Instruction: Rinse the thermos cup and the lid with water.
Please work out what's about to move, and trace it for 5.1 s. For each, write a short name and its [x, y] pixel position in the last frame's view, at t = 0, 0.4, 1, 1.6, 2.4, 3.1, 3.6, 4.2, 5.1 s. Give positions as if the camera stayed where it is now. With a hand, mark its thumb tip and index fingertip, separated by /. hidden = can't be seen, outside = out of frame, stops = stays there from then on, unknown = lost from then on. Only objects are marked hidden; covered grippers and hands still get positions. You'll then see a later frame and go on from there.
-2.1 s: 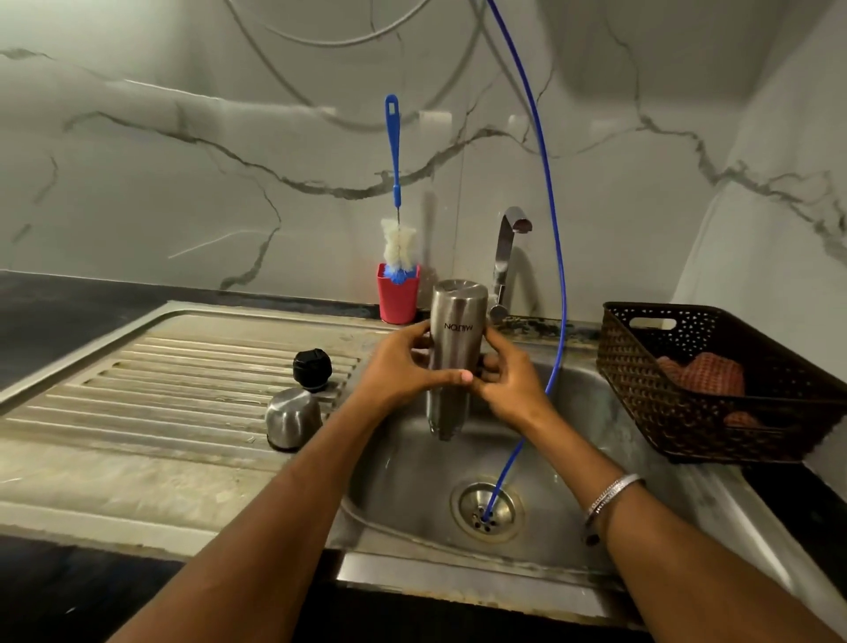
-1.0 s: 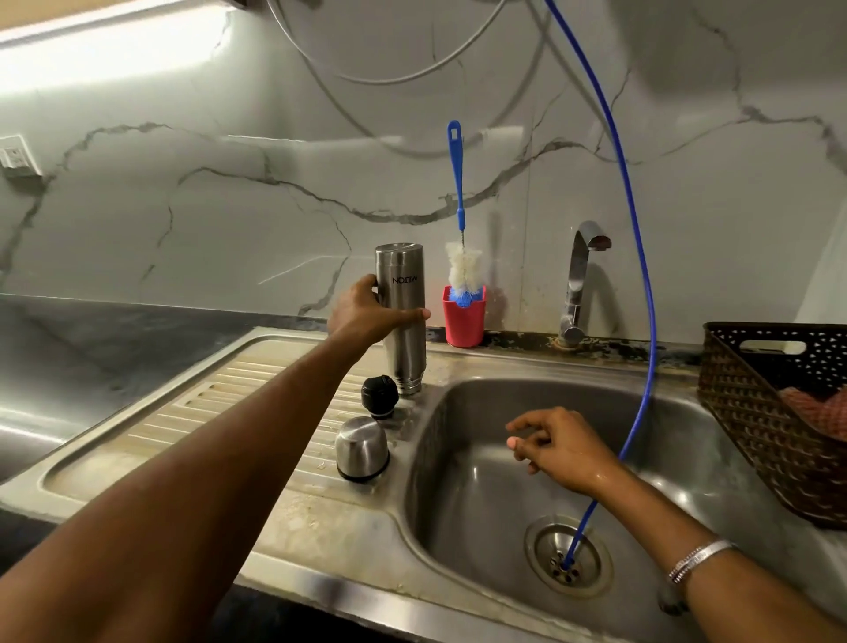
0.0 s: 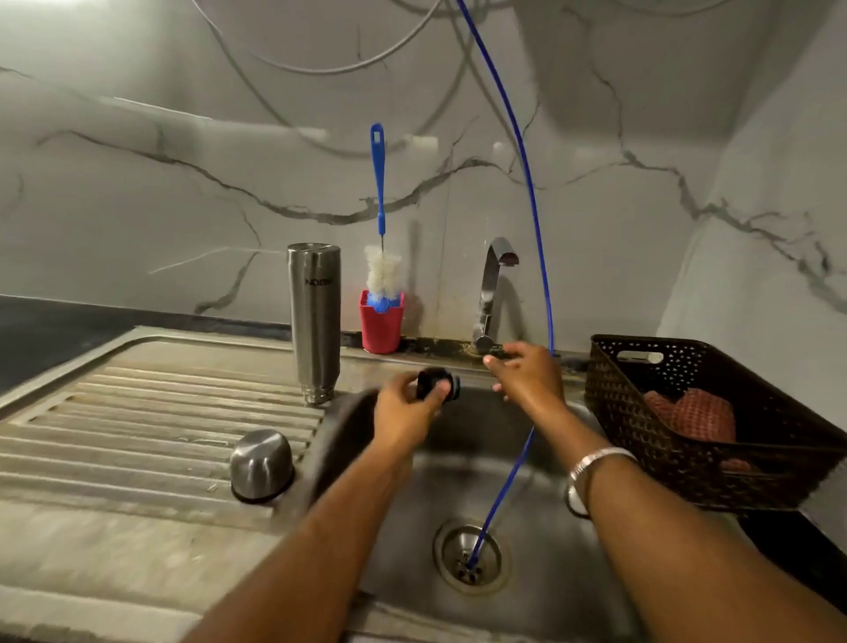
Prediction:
black thermos stopper lid: [438, 386] [471, 409] [467, 423] [476, 415] [485, 400] [467, 406] [470, 406] [479, 399] [497, 403]
left hand: [450, 390]/[432, 377] [474, 406]/[467, 403] [474, 413]/[463, 421] [475, 383]/[484, 412] [476, 369]/[480, 385] [454, 394]/[465, 418] [456, 388]/[478, 413] [466, 372]/[478, 413] [489, 380]/[491, 389]
right hand: [482, 360]/[498, 350] [476, 337]/[480, 334] [485, 350]/[489, 340] [483, 383]/[471, 406] [489, 371]/[471, 392] [465, 401]/[470, 397] [475, 378]/[473, 394] [482, 387]/[485, 398] [508, 383]/[498, 397]

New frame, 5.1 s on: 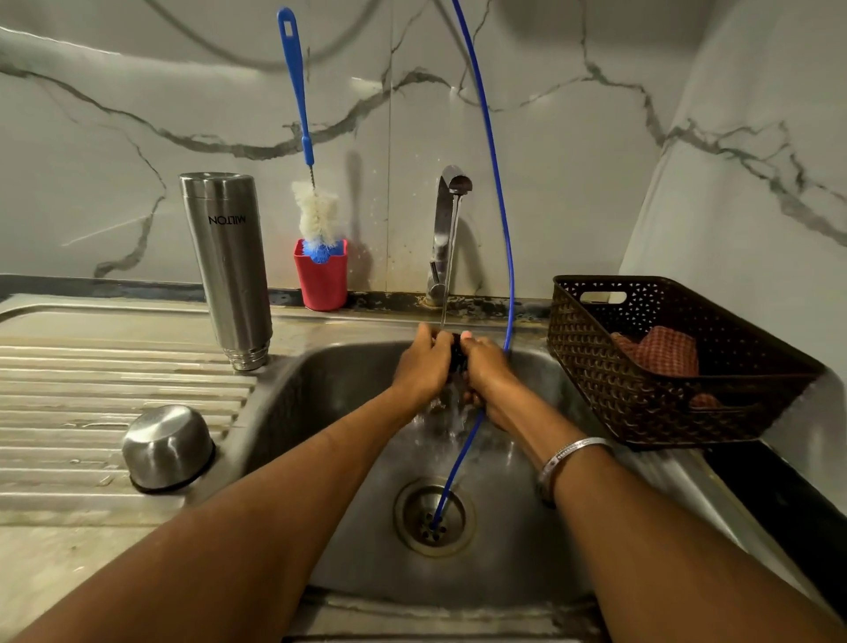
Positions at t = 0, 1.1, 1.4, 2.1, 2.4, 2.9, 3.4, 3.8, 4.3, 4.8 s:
black thermos stopper lid: [455, 355] [440, 370] [431, 352] [449, 367] [441, 358] [443, 364] [448, 345] [437, 369] [437, 372] [448, 362]
left hand: [445, 331]/[449, 341] [429, 337]/[449, 360] [433, 337]/[448, 352] [442, 334]/[456, 350] [420, 334]/[448, 361] [432, 358]/[454, 368] [458, 338]/[455, 337] [444, 377]/[449, 358] [431, 331]/[431, 350] [437, 314]/[436, 339]
right hand: [466, 333]/[456, 349] [445, 333]/[439, 358] [437, 320]/[438, 341] [461, 336]/[445, 363] [429, 344]/[439, 353] [436, 367]/[450, 346] [462, 356]/[441, 361] [432, 339]/[429, 352] [440, 325]/[427, 366] [448, 321]/[433, 357]

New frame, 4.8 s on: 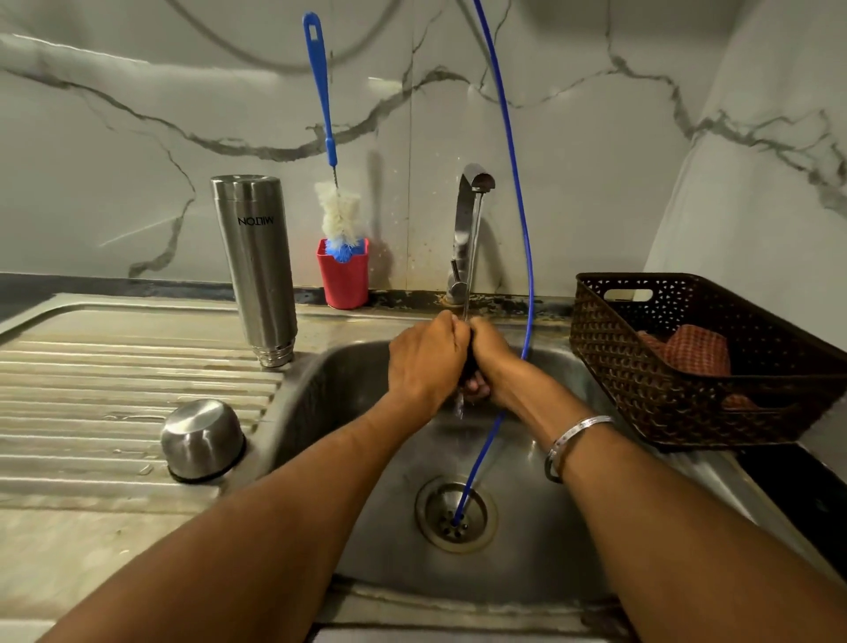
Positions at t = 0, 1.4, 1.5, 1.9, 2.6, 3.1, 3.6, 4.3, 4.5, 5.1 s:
black thermos stopper lid: [468, 361] [466, 362] [452, 375] [376, 458] [385, 321] [390, 371] [372, 392] [377, 424] [383, 422] [234, 373]
left hand: [457, 312]/[456, 338] [464, 387]/[475, 356] [466, 387]/[458, 370] [387, 453]/[359, 430] [380, 354]/[375, 321] [386, 379]/[380, 358] [376, 405]/[373, 377] [388, 430]/[372, 403] [388, 435]/[366, 407] [249, 385]/[213, 349]
right hand: [467, 319]/[454, 355] [484, 340]/[474, 353] [467, 351]/[461, 362] [389, 441]/[387, 444] [406, 343]/[407, 318] [401, 367]/[405, 345] [385, 409]/[382, 382] [372, 448]/[378, 419] [375, 462]/[382, 424] [375, 457]/[373, 424]

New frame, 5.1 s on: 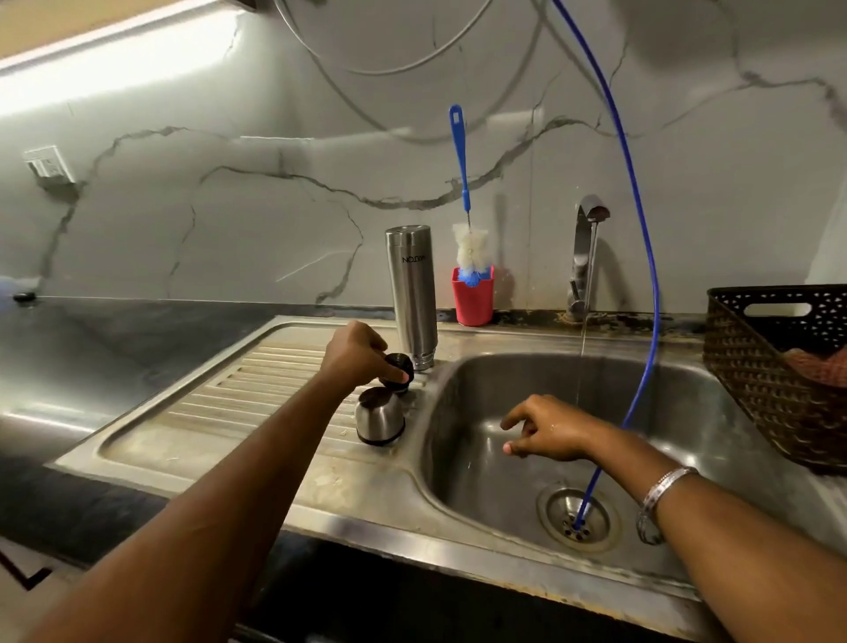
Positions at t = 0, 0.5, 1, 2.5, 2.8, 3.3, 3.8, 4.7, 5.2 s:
steel thermos cup: [380, 415] [380, 415] [513, 370] [596, 373] [580, 362] [579, 361] [573, 364] [599, 363] [583, 363]
left hand: [408, 380]/[382, 354] [408, 356]/[375, 357] [520, 367]/[503, 340] [582, 326]/[590, 343] [567, 346]/[586, 364] [558, 343]/[583, 359] [562, 352]/[577, 370] [567, 352]/[596, 366] [568, 355]/[595, 375]
right hand: [503, 449]/[500, 423] [506, 441]/[503, 428] [537, 334]/[521, 384] [593, 344]/[575, 353] [583, 350]/[568, 356] [572, 381]/[561, 366] [561, 385]/[561, 372] [614, 357]/[600, 365] [593, 349]/[580, 356]

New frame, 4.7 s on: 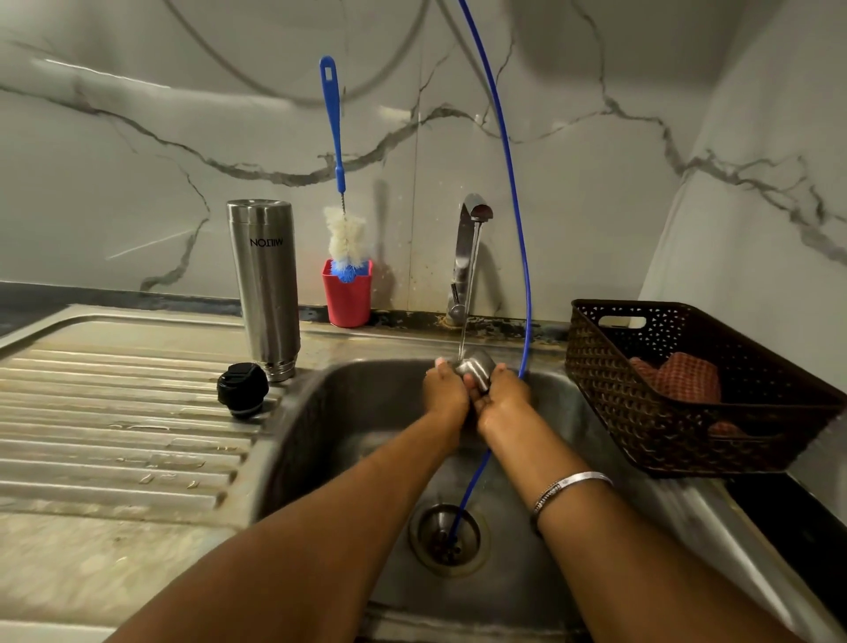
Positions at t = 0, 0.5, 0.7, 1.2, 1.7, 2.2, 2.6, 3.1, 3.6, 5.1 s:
steel thermos cup: [475, 370] [460, 370] [477, 365] [471, 361] [471, 376] [480, 378] [450, 363] [454, 366] [459, 368] [467, 364]
left hand: [445, 358]/[473, 374] [446, 362]/[471, 383] [469, 337]/[467, 354] [473, 328]/[466, 347] [462, 356]/[471, 361] [470, 347]/[474, 359] [438, 353]/[468, 369] [452, 341]/[451, 362] [438, 372]/[455, 398] [460, 340]/[464, 342]
right hand: [490, 364]/[476, 372] [471, 356]/[457, 364] [482, 356]/[469, 368] [485, 352]/[473, 358] [479, 359]/[472, 366] [483, 355]/[472, 364] [467, 361]/[453, 358] [451, 378]/[443, 367] [453, 386]/[453, 380] [483, 357]/[476, 359]

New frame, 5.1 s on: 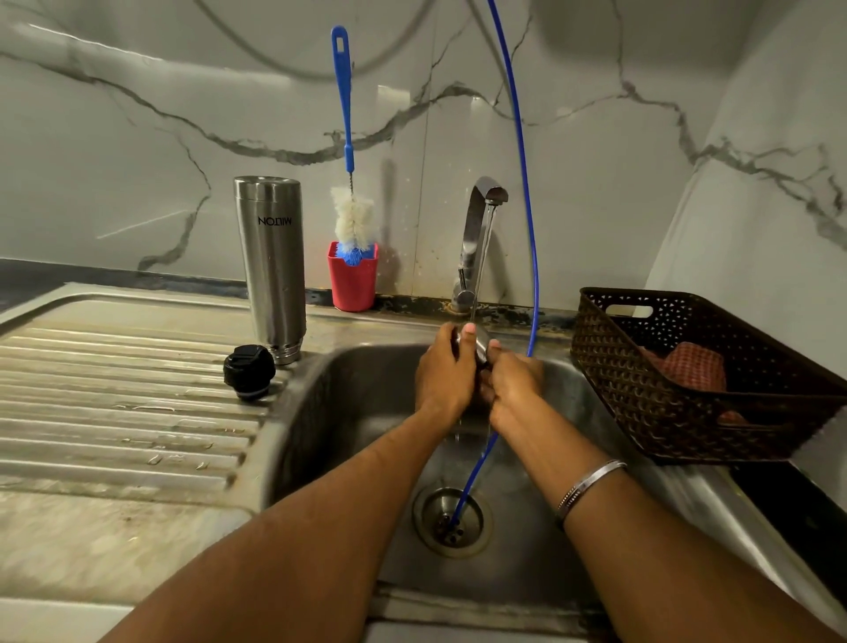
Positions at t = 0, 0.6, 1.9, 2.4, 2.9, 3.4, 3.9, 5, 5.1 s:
steel thermos cup: [475, 350] [470, 353] [457, 394] [433, 388] [459, 458] [456, 393] [437, 386] [423, 420] [443, 322]
left hand: [469, 326]/[472, 328] [459, 345]/[479, 358] [465, 406]/[454, 346] [417, 380]/[429, 383] [379, 402]/[383, 391] [410, 439]/[403, 398] [453, 419]/[443, 360] [436, 404]/[453, 350] [429, 383]/[436, 329]
right hand: [491, 343]/[484, 345] [509, 299]/[497, 303] [457, 425]/[446, 364] [415, 425]/[417, 366] [410, 454]/[422, 422] [437, 408]/[448, 388] [440, 366]/[435, 377] [472, 408]/[471, 413] [470, 411]/[470, 415]

